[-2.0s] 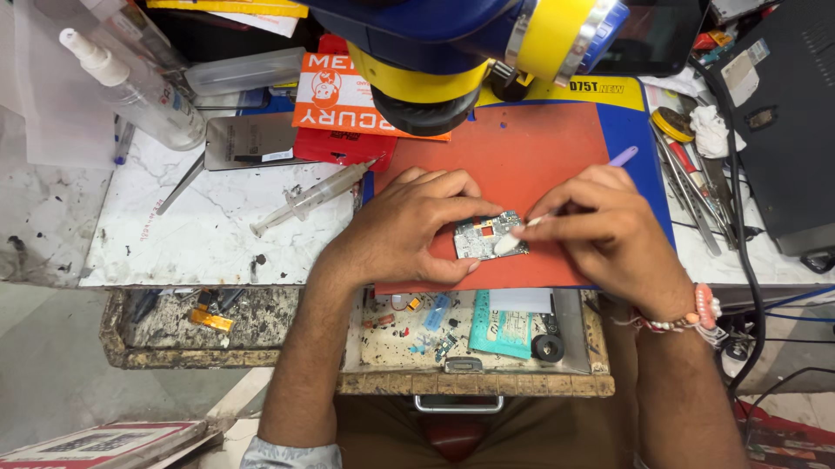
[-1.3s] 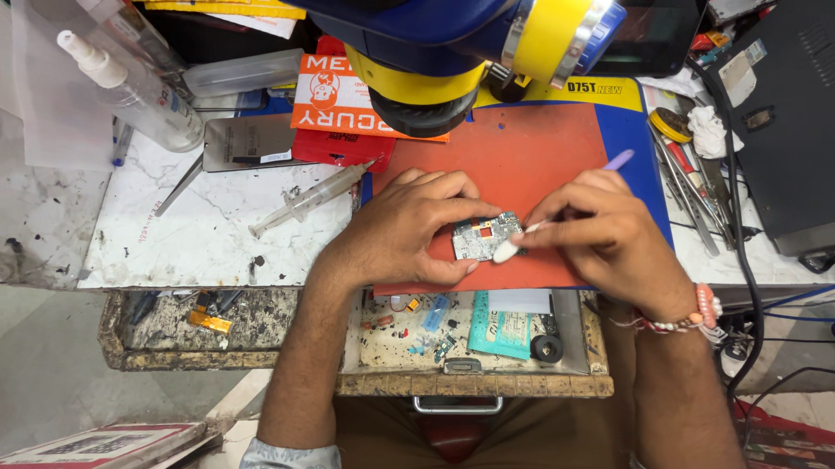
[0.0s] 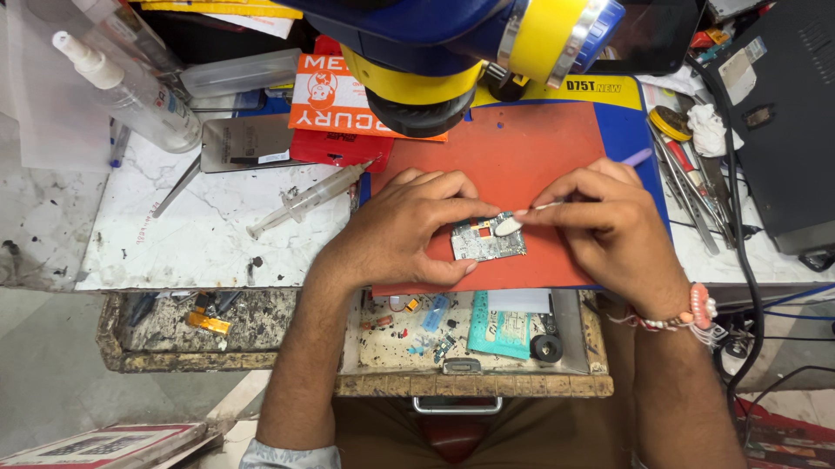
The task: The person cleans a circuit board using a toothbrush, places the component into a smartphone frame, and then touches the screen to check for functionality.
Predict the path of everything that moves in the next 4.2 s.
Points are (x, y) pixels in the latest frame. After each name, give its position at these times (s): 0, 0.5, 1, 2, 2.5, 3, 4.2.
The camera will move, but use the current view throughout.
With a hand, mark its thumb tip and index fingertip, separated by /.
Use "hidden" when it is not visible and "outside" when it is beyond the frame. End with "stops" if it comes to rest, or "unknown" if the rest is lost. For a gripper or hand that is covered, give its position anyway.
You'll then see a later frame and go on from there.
right hand: (561, 222)/(527, 217) (557, 219)/(528, 216) (559, 223)/(523, 222) (559, 218)/(524, 221) (556, 222)/(523, 222) (554, 223)/(525, 217) (552, 237)/(515, 234)

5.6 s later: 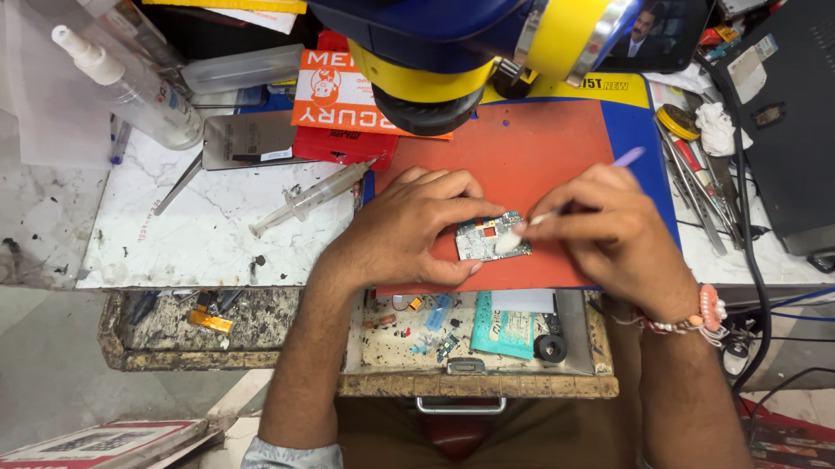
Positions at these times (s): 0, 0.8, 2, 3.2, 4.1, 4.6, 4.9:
right hand: (558, 226)/(522, 230) (566, 214)/(532, 216) (567, 217)/(535, 214) (562, 225)/(526, 229) (561, 241)/(520, 242) (554, 239)/(519, 241) (570, 229)/(526, 229)

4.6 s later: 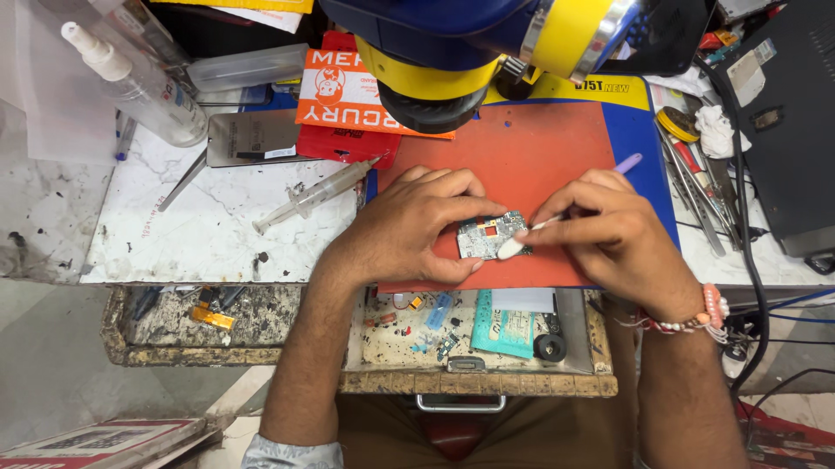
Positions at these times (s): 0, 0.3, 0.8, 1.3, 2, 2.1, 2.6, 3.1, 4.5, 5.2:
purple and white toothbrush: (568, 208) (574, 204) (582, 200) (575, 204) (576, 199) (564, 213) (563, 217) (571, 211) (572, 211) (585, 194)
left hand: (471, 269)/(501, 216) (471, 270)/(501, 217) (470, 270)/(501, 218) (466, 272)/(500, 217) (468, 271)/(501, 217) (470, 271)/(501, 214) (472, 270)/(500, 215) (472, 272)/(502, 214) (480, 265)/(508, 212) (471, 252)/(494, 196)
right hand: (556, 237)/(521, 238) (572, 227)/(528, 227) (574, 224)/(532, 221) (573, 230)/(528, 228) (555, 231)/(519, 230) (553, 247)/(510, 249) (562, 253)/(510, 256) (558, 240)/(517, 240) (548, 239)/(513, 223) (555, 228)/(521, 221)

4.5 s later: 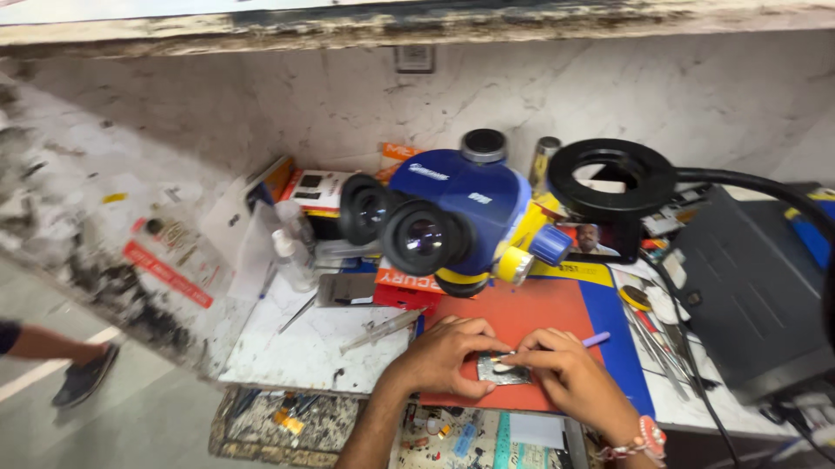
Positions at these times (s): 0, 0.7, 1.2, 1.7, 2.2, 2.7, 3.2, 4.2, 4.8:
purple and white toothbrush: (549, 356) (555, 344) (556, 358) (572, 357) (568, 358) (566, 360) (560, 368) (564, 361) (568, 357)
right hand: (536, 377)/(509, 362) (539, 367)/(513, 359) (530, 377)/(509, 368) (558, 379)/(526, 372) (555, 377)/(525, 371) (550, 382)/(521, 378) (553, 394)/(520, 377) (547, 387)/(525, 370) (554, 379)/(526, 371)

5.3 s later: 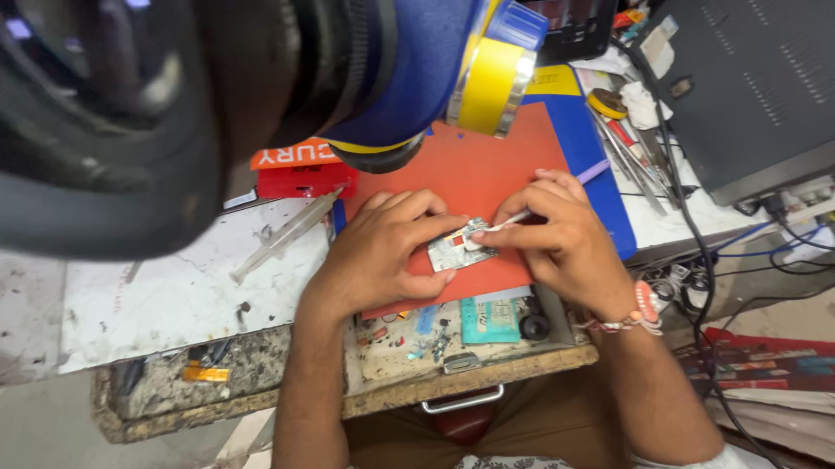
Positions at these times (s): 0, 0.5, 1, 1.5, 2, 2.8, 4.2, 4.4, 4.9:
purple and white toothbrush: (535, 208) (528, 217) (514, 232) (532, 216) (540, 202) (522, 202) (532, 194) (526, 199) (521, 196)
small circuit board: (462, 246) (446, 248) (407, 256) (456, 244) (455, 233) (446, 231) (445, 236) stops
left hand: (443, 280)/(460, 226) (431, 281)/(455, 220) (393, 275)/(417, 223) (440, 278)/(454, 223) (436, 266)/(457, 212) (431, 262)/(445, 209) (431, 266)/(449, 217) stops
right hand: (516, 244)/(479, 245) (513, 254)/(475, 250) (506, 271)/(470, 274) (509, 255)/(477, 249) (511, 224)/(475, 229) (494, 231)/(464, 225) (508, 220)/(473, 233) (508, 223)/(472, 232) (496, 225)/(464, 235)

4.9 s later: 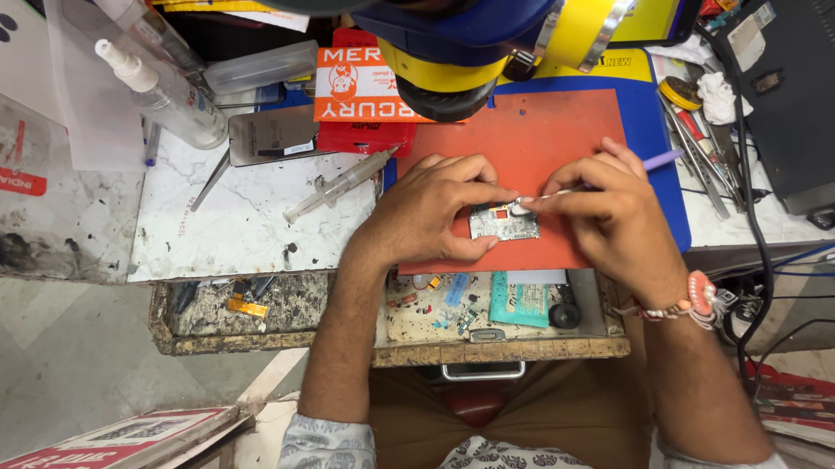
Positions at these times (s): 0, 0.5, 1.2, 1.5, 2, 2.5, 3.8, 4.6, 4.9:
purple and white toothbrush: (594, 185) (593, 185) (598, 190) (598, 189) (599, 188) (599, 186) (595, 198) (581, 207) (584, 204)

